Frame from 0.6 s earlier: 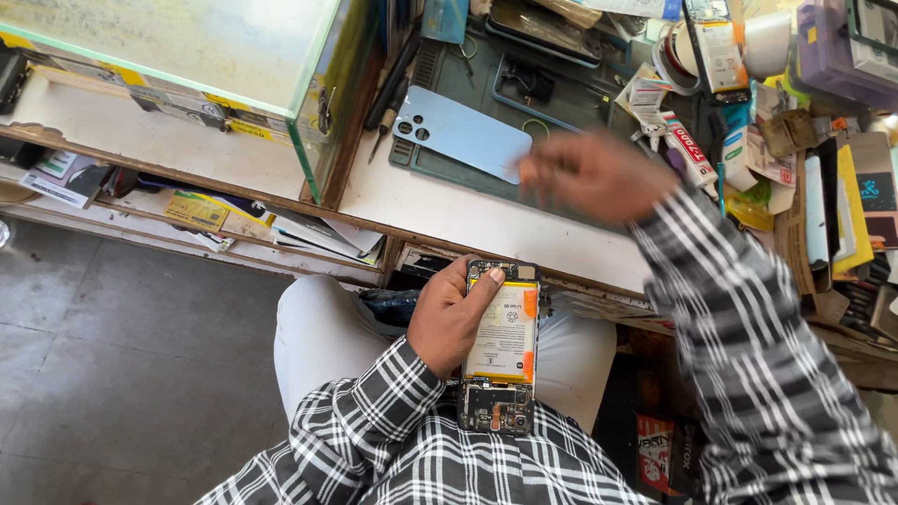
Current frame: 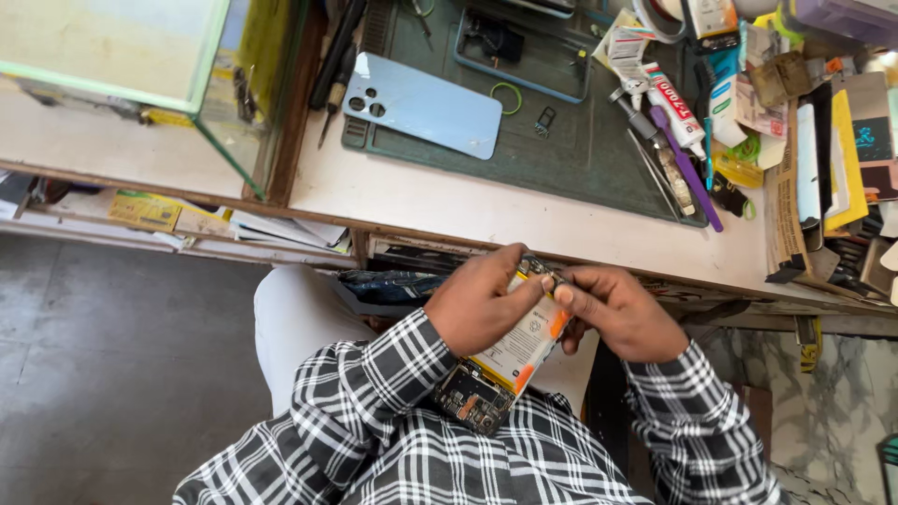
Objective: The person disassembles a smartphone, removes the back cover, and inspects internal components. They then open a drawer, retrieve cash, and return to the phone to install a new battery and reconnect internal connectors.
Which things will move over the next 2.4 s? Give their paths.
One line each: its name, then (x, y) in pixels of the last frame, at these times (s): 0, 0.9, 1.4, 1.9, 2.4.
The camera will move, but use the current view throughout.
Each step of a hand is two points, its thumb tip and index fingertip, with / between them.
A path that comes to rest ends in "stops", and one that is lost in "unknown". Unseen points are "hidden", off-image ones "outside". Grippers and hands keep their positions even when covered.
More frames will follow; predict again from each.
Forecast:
opened smartphone with exposed battery: (508, 345) (514, 345) (504, 300) (472, 285) (433, 296)
left hand: (547, 280)/(521, 276) (485, 303)/(486, 315) (479, 317)/(481, 306) (460, 299)/(472, 288) (414, 292)/(426, 252)
right hand: (565, 291)/(543, 298) (581, 349)/(554, 346) (564, 339)/(539, 330) (525, 338)/(506, 324) (557, 93)/(560, 45)

